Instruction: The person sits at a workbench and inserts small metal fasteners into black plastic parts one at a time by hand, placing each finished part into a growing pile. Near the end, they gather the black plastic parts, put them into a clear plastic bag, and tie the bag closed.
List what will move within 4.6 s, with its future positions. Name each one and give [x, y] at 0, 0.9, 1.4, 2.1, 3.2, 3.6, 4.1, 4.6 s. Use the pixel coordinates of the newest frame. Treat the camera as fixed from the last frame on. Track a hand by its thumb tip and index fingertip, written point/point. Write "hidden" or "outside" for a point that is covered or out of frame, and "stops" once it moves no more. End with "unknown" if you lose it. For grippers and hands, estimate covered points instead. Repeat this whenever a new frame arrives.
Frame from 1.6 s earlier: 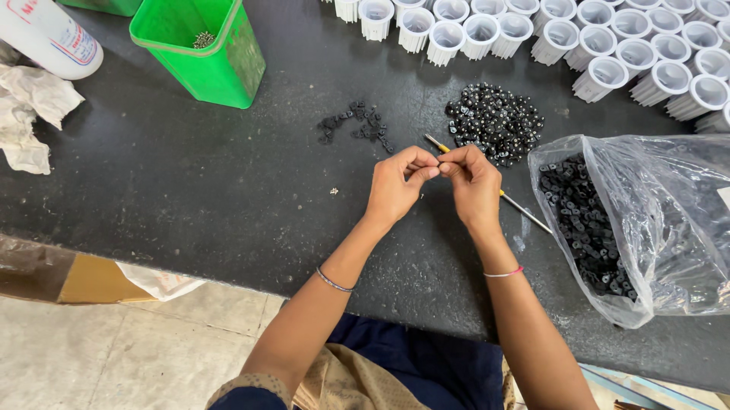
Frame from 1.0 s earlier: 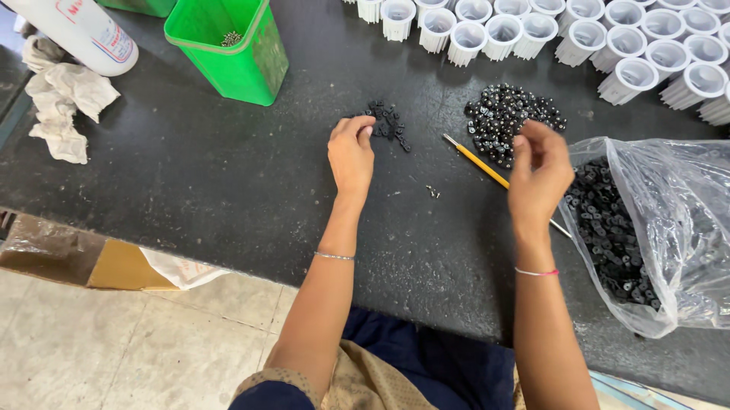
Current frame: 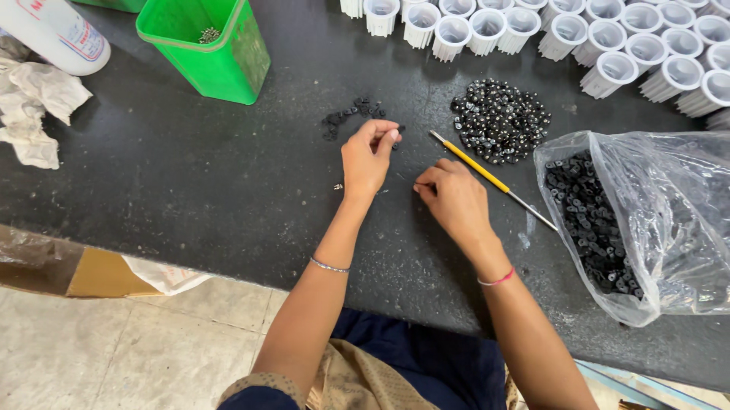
small black plastic part: [400, 129] [435, 155] [443, 158] [418, 136] [436, 151] [439, 155] [444, 153] [443, 147]
left hand: [392, 131]/[394, 125] [429, 158]/[429, 151] [436, 161]/[437, 153] [414, 141]/[414, 134] [431, 157]/[429, 152] [436, 161]/[434, 156] [439, 159]/[439, 154] [438, 154]/[438, 149]
right hand: [418, 187]/[422, 185] [443, 157]/[449, 152] [449, 158]/[452, 152] [426, 181]/[433, 174] [443, 154]/[449, 150] [448, 153]/[452, 150] [451, 153]/[448, 143] [456, 149]/[461, 144]

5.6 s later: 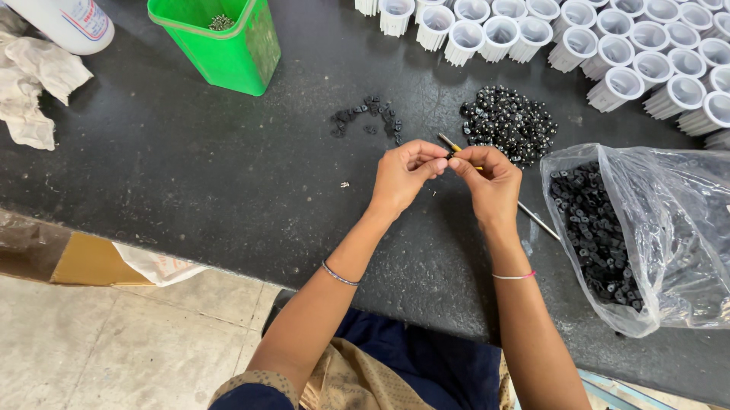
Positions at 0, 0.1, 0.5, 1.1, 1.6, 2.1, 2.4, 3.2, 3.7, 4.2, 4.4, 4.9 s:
small black plastic part: [449, 156] [449, 157] [449, 166] [493, 138] hidden hidden hidden hidden hidden hidden hidden hidden
small black plastic part: hidden hidden hidden hidden hidden hidden [409, 146] [438, 161] [445, 166] [451, 149] [474, 143] [468, 141]
left hand: [444, 162]/[445, 155] [443, 163]/[443, 157] [442, 168]/[443, 163] [395, 132]/[394, 124] [368, 132]/[366, 121] [367, 132]/[364, 129] [405, 148]/[406, 135] [432, 163]/[432, 157] [436, 169]/[438, 162] [440, 145]/[440, 136] [318, 12]/[323, 6] [238, 25]/[238, 12]
right hand: [454, 161]/[459, 156] [454, 162]/[459, 157] [452, 168]/[454, 158] [488, 147]/[497, 132] [455, 164]/[455, 152] [433, 197]/[432, 189] [433, 186]/[434, 181] [444, 165]/[449, 163] [449, 166]/[450, 161] [462, 154]/[463, 148] [480, 142]/[481, 137] [474, 144]/[474, 138]

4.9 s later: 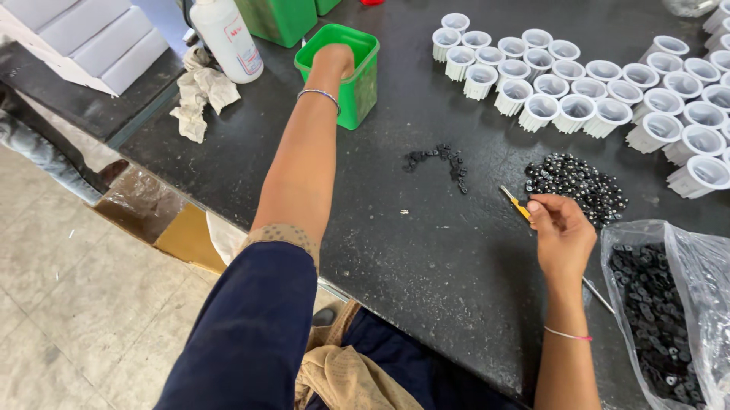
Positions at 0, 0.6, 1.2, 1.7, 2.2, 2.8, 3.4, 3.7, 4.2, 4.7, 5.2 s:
small black plastic part: [528, 200] [521, 206] [512, 207] [512, 209] [510, 209] [520, 205] [516, 204] [512, 205] [507, 214] [496, 195] [491, 191]
pinch of small metal fasteners: hidden hidden hidden hidden hidden [335, 53] [478, 212] [483, 225] stops
left hand: [345, 73]/[348, 63] [341, 77]/[345, 69] [337, 70]/[335, 59] [333, 78]/[339, 75] [335, 79]/[335, 75] [338, 42]/[340, 36] [475, 212]/[482, 208] [481, 219]/[491, 219] [486, 205]/[488, 199] [488, 193]/[485, 190] [486, 195]/[492, 183]
right hand: [533, 204]/[535, 198] [525, 209]/[527, 204] [516, 212]/[518, 207] [515, 212]/[518, 208] [516, 214]/[518, 207] [523, 207]/[526, 203] [524, 206]/[527, 201] [521, 205]/[525, 200] [517, 217]/[516, 211] [516, 227]/[518, 216] [501, 235]/[502, 224]

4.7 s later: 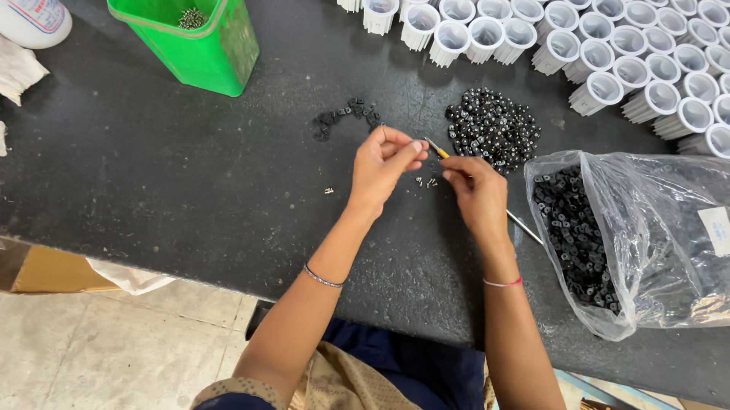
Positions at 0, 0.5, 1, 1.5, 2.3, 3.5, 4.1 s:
small black plastic part: [423, 145] [417, 140] [421, 149] [428, 160] [435, 167] [505, 142] hidden
left hand: [415, 144]/[411, 141] [412, 146]/[416, 132] [419, 154]/[417, 146] [423, 164]/[421, 160] [431, 171]/[429, 169] [344, 108]/[345, 106] [387, 139]/[389, 119]
right hand: [446, 173]/[446, 161] [434, 183]/[433, 173] [434, 171]/[438, 166] [436, 163]/[440, 159] [439, 168]/[438, 162] [511, 146]/[514, 135] [478, 147]/[475, 139]

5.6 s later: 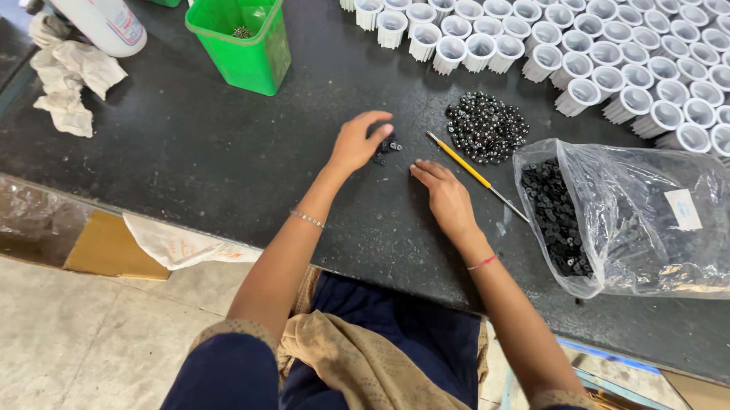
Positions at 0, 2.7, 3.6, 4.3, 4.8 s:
left hand: [389, 127]/[387, 114] [313, 30]/[312, 30] [422, 302]/[441, 332] [453, 381]/[460, 396] [412, 243]/[417, 223]
right hand: [427, 184]/[414, 169] [378, 175]/[367, 164] [388, 233]/[386, 222] [413, 224]/[430, 233] [562, 192]/[564, 193]

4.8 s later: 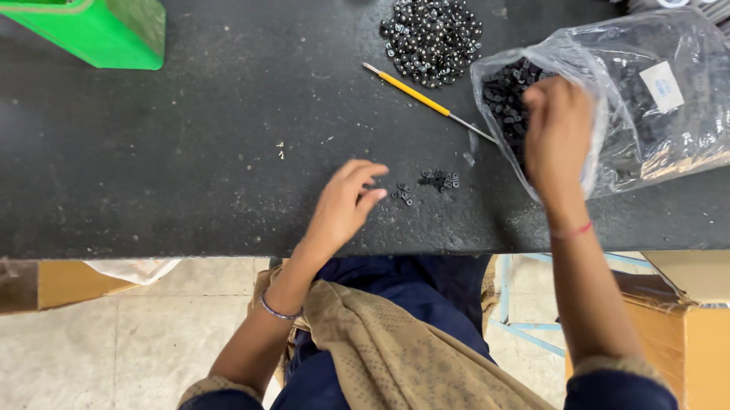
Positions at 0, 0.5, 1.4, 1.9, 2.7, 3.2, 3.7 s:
handful of black plastic parts: [431, 183] [437, 178] [441, 165] [442, 170] [445, 170] hidden hidden
left hand: [387, 197]/[387, 173] [425, 187]/[428, 167] [427, 163]/[442, 140] [432, 169]/[435, 157] [433, 175]/[440, 160] [427, 169]/[431, 161] [421, 189]/[425, 185]
right hand: [533, 98]/[534, 98] [436, 192]/[437, 167] [435, 185]/[450, 152] [445, 180]/[444, 165] [448, 181]/[452, 170] [449, 181]/[452, 172] [510, 130]/[528, 102]

